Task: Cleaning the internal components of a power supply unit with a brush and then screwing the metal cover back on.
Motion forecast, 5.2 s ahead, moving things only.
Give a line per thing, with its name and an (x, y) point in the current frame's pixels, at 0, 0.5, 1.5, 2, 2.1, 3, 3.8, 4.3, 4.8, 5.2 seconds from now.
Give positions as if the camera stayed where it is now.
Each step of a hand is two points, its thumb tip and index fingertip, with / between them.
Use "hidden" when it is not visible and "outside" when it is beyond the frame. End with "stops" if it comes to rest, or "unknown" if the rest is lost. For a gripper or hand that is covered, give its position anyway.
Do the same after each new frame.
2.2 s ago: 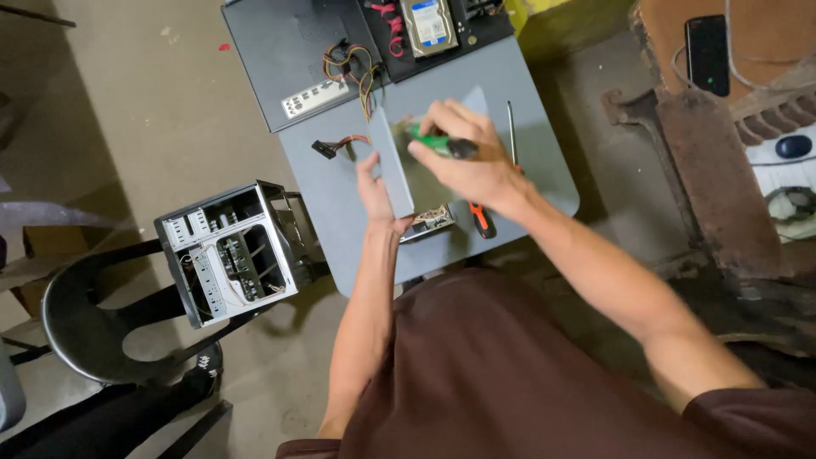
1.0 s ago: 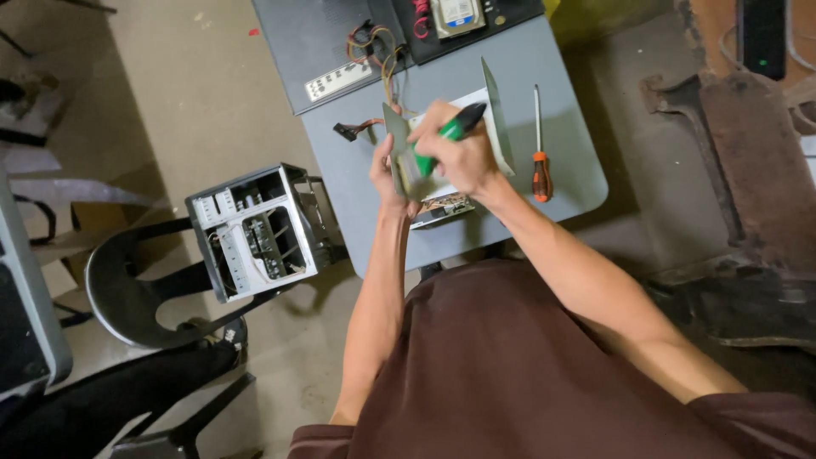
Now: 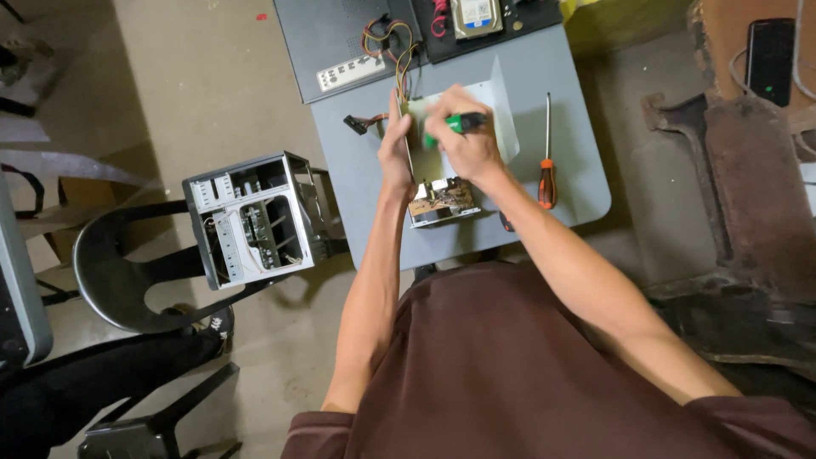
green-handled paintbrush: (446, 128) (513, 146) (521, 185) (479, 162) (462, 154) (403, 131) (397, 131) (404, 120) (393, 124) (396, 193)
grey metal power supply cover: (456, 130) (384, 161) (352, 193) (360, 192) stops
left hand: (407, 116)/(391, 87) (333, 166)/(337, 158) (366, 219)/(328, 231) (406, 215)/(402, 209) (439, 220)/(426, 206) (447, 221)/(439, 214) (440, 221)/(438, 214) (444, 220)/(438, 214) (441, 220)/(423, 211) (445, 223)/(413, 230)
right hand: (430, 119)/(434, 129) (496, 143)/(493, 139) (513, 174)/(515, 174) (477, 159)/(479, 159) (450, 149)/(455, 151) (391, 126)/(408, 144) (384, 126)/(404, 142) (388, 109)/(404, 120) (380, 116)/(394, 127) (393, 196)/(392, 195)

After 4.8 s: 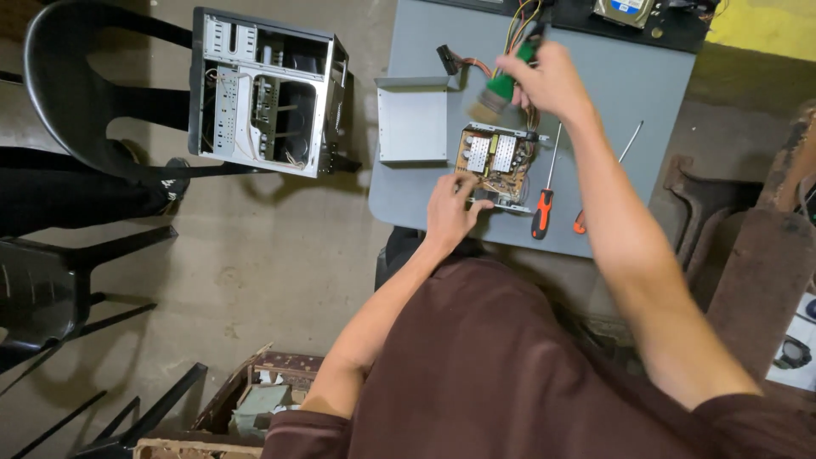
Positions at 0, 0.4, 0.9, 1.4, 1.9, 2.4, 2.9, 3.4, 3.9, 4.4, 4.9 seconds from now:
green-handled paintbrush: (507, 77) (476, 156) (472, 176) (472, 168) (477, 150) (472, 163) (529, 157) (552, 156) (592, 169) (581, 177) (587, 162)
left hand: (494, 200)/(477, 182) (494, 204)/(450, 192) (490, 205)/(454, 186) (492, 206)/(452, 183) (503, 207)/(458, 176) stops
right hand: (500, 61)/(507, 80) (471, 158)/(472, 157) (464, 181)/(467, 179) (461, 170)/(465, 172) (466, 136)/(472, 145) (456, 157)/(470, 164) (520, 142)/(521, 157) (547, 136)/(550, 154) (610, 155)/(601, 167) (596, 159)/(588, 169) (598, 146)/(592, 155)

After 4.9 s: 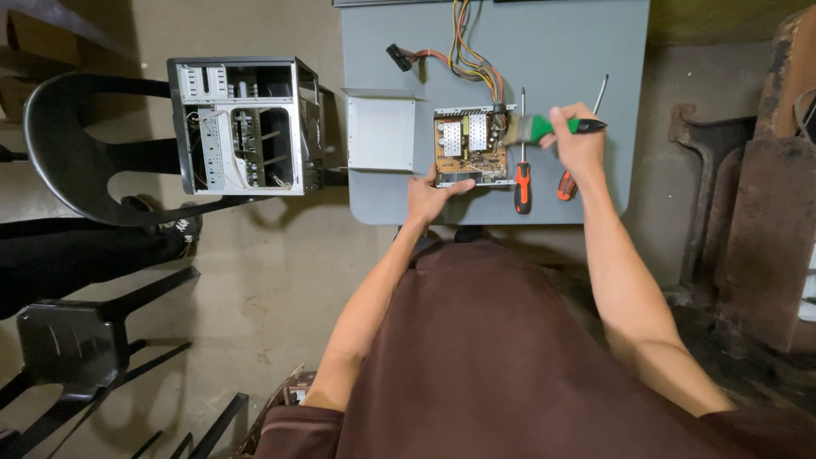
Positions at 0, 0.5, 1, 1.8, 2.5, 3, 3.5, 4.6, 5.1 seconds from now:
green-handled paintbrush: (548, 126) (551, 133) (542, 156) (519, 155) (532, 125) (538, 190) (506, 225) (484, 225) (539, 150)
left hand: (476, 186)/(436, 166) (474, 186)/(434, 164) (474, 186)/(435, 163) (474, 186)/(435, 162) (474, 187)/(436, 163) (461, 185)/(459, 160) (449, 191)/(467, 169) (441, 184)/(468, 167) (467, 181)/(460, 160)
right hand: (554, 108)/(552, 119) (561, 107)/(557, 124) (540, 142)/(544, 151) (509, 144)/(522, 155) (522, 129)/(531, 125) (542, 195)/(537, 188) (505, 240)/(517, 229) (494, 244)/(498, 235) (563, 134)/(554, 144)

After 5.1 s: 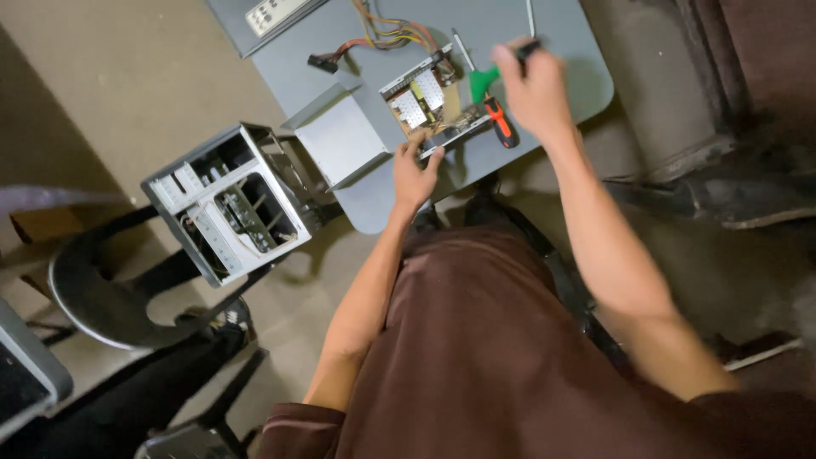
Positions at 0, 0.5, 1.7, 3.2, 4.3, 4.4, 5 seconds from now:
green-handled paintbrush: (487, 79) (486, 197) (467, 181) (473, 177) (486, 170) (487, 175) (680, 54)
left hand: (441, 148)/(427, 132) (428, 140)/(435, 135) (425, 136)/(433, 133) (428, 131)/(432, 127) (425, 127)/(425, 125) (424, 117)/(424, 124) (300, 162)/(302, 167)
right hand: (501, 50)/(499, 66) (502, 212)/(504, 200) (474, 202)/(477, 185) (476, 198)/(479, 182) (492, 192)/(493, 171) (495, 196)/(498, 175) (647, 89)/(686, 63)

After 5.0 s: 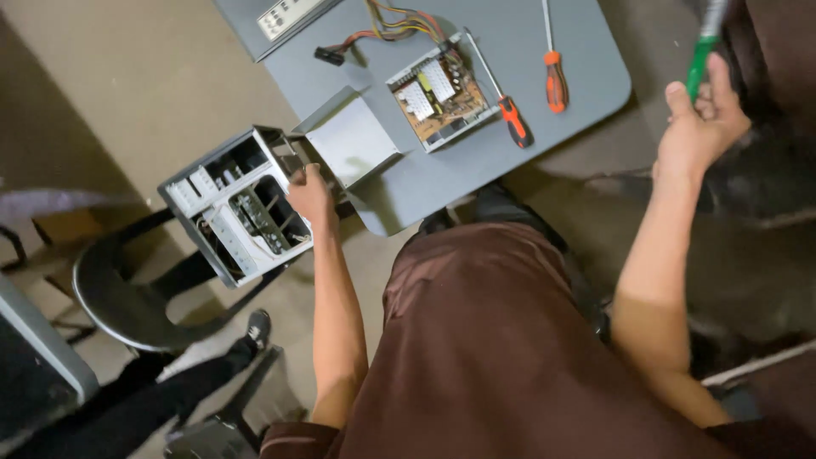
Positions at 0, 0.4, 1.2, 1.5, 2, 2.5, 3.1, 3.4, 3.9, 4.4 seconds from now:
green-handled paintbrush: (704, 48) outside outside outside (479, 70) (451, 88) (438, 97) (415, 99) stops
left hand: (315, 166)/(316, 170) (343, 197)/(348, 186) (347, 175)/(356, 188) (383, 151)/(362, 145) (442, 147)/(442, 139) (444, 148)/(432, 152) (446, 149)/(433, 155) (446, 147)/(433, 153) (443, 149)/(430, 152) (350, 182)/(380, 138)
right hand: (669, 85)/(710, 58) (536, 19)/outside (512, 29)/outside (532, 9)/outside (473, 54)/(486, 49) (438, 76)/(448, 70) (430, 88)/(441, 76) (419, 103)/(423, 89) (420, 98)/(425, 94) (419, 107)/(420, 90)

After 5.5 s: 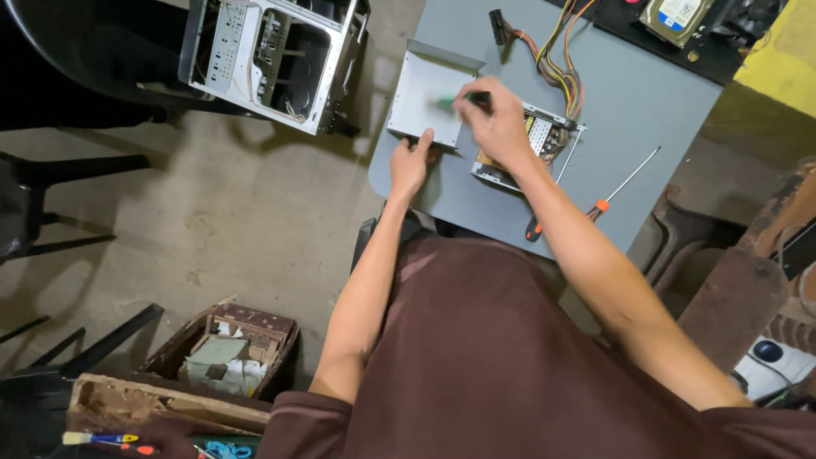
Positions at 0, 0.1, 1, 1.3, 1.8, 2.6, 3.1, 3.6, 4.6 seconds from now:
green-handled paintbrush: (459, 101) (448, 110) (435, 81) (430, 93) (427, 107) (419, 83) (438, 86) (449, 87) (433, 95)
grey metal power supply cover: (430, 97) (430, 95) (431, 102) (435, 102) (430, 101) (433, 103) (432, 105) (432, 107) (461, 58)
left hand: (429, 131)/(405, 139) (429, 131)/(413, 139) (431, 134)/(380, 124) (431, 135)/(384, 120) (435, 135)/(384, 129) (435, 139)/(391, 127) (431, 138)/(392, 125) (432, 138)/(387, 126) (436, 111)/(419, 72)
right hand: (460, 101)/(459, 99) (449, 110)/(450, 109) (425, 72)/(430, 70) (441, 70)/(439, 70) (426, 94)/(427, 93) (409, 110)/(407, 107) (434, 106)/(424, 105) (444, 84)/(444, 81) (436, 105)/(433, 94)

